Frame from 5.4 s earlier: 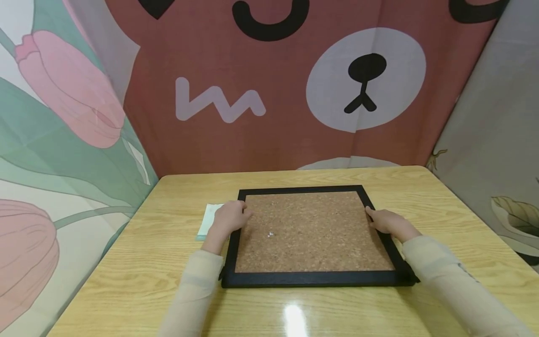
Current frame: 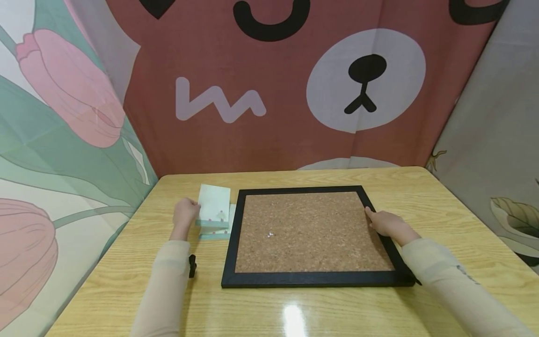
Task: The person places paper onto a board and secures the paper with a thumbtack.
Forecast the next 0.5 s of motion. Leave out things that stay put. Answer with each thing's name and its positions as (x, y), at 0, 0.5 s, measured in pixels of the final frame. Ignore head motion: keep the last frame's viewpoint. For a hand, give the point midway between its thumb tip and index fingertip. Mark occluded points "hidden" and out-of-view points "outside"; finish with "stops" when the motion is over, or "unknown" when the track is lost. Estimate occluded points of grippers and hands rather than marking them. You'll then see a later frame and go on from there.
left hand: (200, 209) (209, 201)

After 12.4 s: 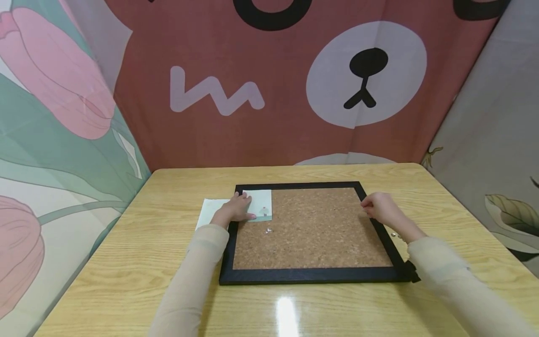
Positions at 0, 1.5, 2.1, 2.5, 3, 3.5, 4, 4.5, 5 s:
small metal thumbtack: (361, 204) (308, 205) (296, 204) (289, 201) (278, 199) (268, 201) (264, 200) stops
right hand: (365, 208) (311, 208) (298, 205) (292, 202) (279, 202) (270, 203) (266, 201) (265, 198) (262, 200)

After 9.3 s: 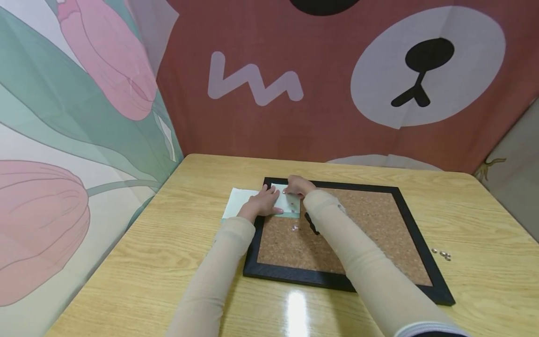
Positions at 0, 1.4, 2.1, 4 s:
right hand: (289, 192) (288, 192) (316, 195) (406, 216)

